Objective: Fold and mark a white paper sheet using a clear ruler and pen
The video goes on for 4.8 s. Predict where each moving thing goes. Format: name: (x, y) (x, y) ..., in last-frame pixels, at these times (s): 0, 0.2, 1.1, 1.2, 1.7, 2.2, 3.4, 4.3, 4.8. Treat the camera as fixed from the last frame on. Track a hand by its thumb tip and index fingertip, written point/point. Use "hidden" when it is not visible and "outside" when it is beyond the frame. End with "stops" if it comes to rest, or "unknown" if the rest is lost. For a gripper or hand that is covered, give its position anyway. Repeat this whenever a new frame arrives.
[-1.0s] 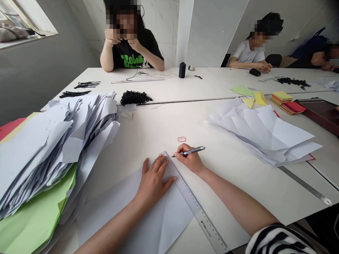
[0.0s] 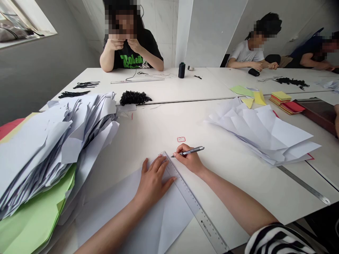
right hand: (175, 154)/(179, 155) (175, 154)/(179, 155) (175, 155)/(180, 157) (175, 155)/(181, 157) (176, 156)/(183, 158) (176, 156)/(184, 158) stops

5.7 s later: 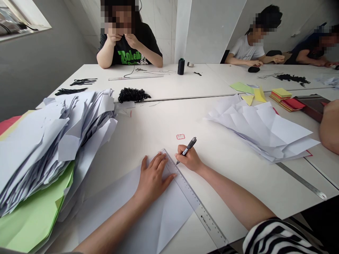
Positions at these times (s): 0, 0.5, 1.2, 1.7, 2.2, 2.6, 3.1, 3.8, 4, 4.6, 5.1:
black and silver pen: (186, 150) (186, 150) (189, 148) (197, 151) (196, 152) (194, 154) stops
right hand: (177, 156)/(184, 157) (177, 156)/(185, 158) (176, 150)/(180, 154) (184, 152)/(186, 156) (183, 154)/(185, 158) (179, 159)/(182, 160) stops

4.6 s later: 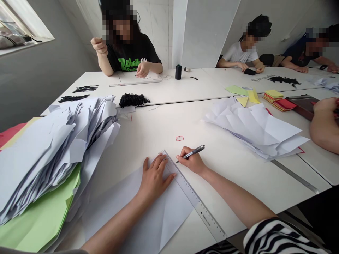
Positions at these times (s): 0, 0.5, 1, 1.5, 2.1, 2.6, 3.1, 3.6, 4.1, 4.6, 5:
black and silver pen: (191, 154) (191, 154) (191, 155) (189, 155) (189, 156) (189, 156) (194, 149) (185, 198) (186, 170) (176, 161) (177, 161)
clear plastic ruler: (192, 195) (193, 196) (192, 195) (192, 195) (192, 195) (192, 195) (192, 196) (189, 195) (182, 156) (172, 150) (172, 149)
left hand: (173, 173)/(169, 161) (173, 173)/(170, 161) (173, 173)/(170, 161) (173, 173)/(170, 162) (173, 173)/(170, 162) (173, 173)/(170, 161) (173, 173)/(170, 162) (169, 174)/(169, 164) (173, 181)/(174, 167) (174, 181)/(167, 163) (174, 180)/(167, 162)
right hand: (178, 158)/(185, 159) (178, 157)/(185, 159) (178, 159)/(187, 161) (178, 160)/(186, 162) (178, 160)/(186, 162) (178, 160)/(186, 162) (180, 152)/(184, 153) (178, 192)/(172, 182) (187, 161)/(175, 163) (172, 156)/(168, 154) (172, 155)/(168, 153)

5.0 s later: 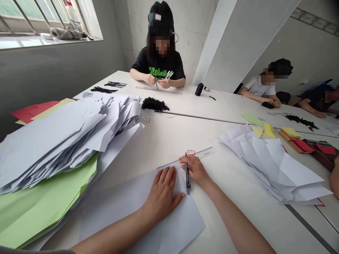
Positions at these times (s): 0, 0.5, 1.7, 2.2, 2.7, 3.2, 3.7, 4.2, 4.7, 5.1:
black and silver pen: (188, 174) (187, 175) (187, 176) (187, 176) (187, 176) (187, 176) (187, 175) (187, 176) (170, 155) (169, 158)
creased white paper sheet: (145, 215) (145, 217) (145, 218) (145, 219) (145, 219) (145, 219) (145, 218) (145, 220) (145, 226) (146, 226)
right hand: (184, 166)/(180, 163) (184, 166)/(180, 163) (184, 166)/(179, 163) (184, 166)/(179, 163) (184, 166)/(179, 163) (184, 166)/(179, 163) (184, 166)/(179, 163) (184, 167)/(179, 163) (159, 162)/(161, 162) (158, 162)/(165, 165)

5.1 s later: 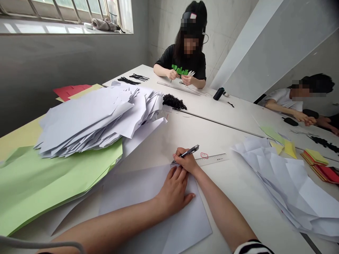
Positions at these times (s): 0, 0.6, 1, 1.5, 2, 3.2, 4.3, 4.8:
black and silver pen: (186, 154) (186, 154) (186, 153) (199, 145) (208, 172) (211, 219) (215, 215) (215, 215)
clear plastic ruler: (199, 162) (200, 162) (200, 161) (200, 160) (200, 159) (223, 207) (225, 205) (226, 205)
creased white paper sheet: (156, 212) (157, 211) (157, 212) (155, 209) (153, 202) (151, 211) (162, 195) (161, 196)
left hand: (196, 194)/(191, 174) (196, 193)/(192, 174) (196, 193)/(191, 174) (196, 193)/(191, 171) (195, 189)/(193, 169) (189, 192)/(194, 183) (193, 201)/(202, 183) (192, 201)/(201, 183)
right hand: (175, 156)/(181, 160) (175, 156)/(182, 160) (175, 156)/(182, 160) (190, 141)/(190, 147) (200, 165)/(197, 160) (214, 201)/(206, 193) (213, 197)/(208, 195) (213, 197)/(208, 195)

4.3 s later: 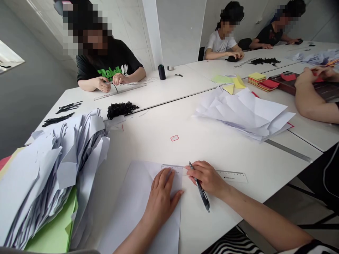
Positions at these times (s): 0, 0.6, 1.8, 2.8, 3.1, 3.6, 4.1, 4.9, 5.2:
black and silver pen: (200, 188) (200, 188) (200, 188) (171, 151) (170, 152) (170, 152) (171, 150) (211, 191) (206, 181)
clear plastic ruler: (203, 174) (204, 174) (204, 174) (200, 176) (201, 177) (201, 176) (201, 176) (204, 176) (205, 166)
creased white paper sheet: (144, 214) (144, 214) (144, 215) (140, 220) (139, 219) (138, 220) (138, 220) (138, 229) (134, 233)
left hand: (178, 191)/(177, 172) (178, 191)/(176, 172) (178, 191)/(176, 173) (179, 194)/(175, 174) (179, 194)/(175, 175) (179, 194)/(176, 174) (179, 194)/(176, 174) (179, 194)/(176, 174) (161, 203)/(174, 191)
right hand: (194, 174)/(188, 176) (193, 174)/(188, 177) (193, 175)/(187, 177) (160, 159)/(168, 159) (160, 159)/(169, 159) (161, 160)/(168, 159) (160, 156)/(169, 157) (199, 178)/(191, 178) (200, 169)/(190, 166)

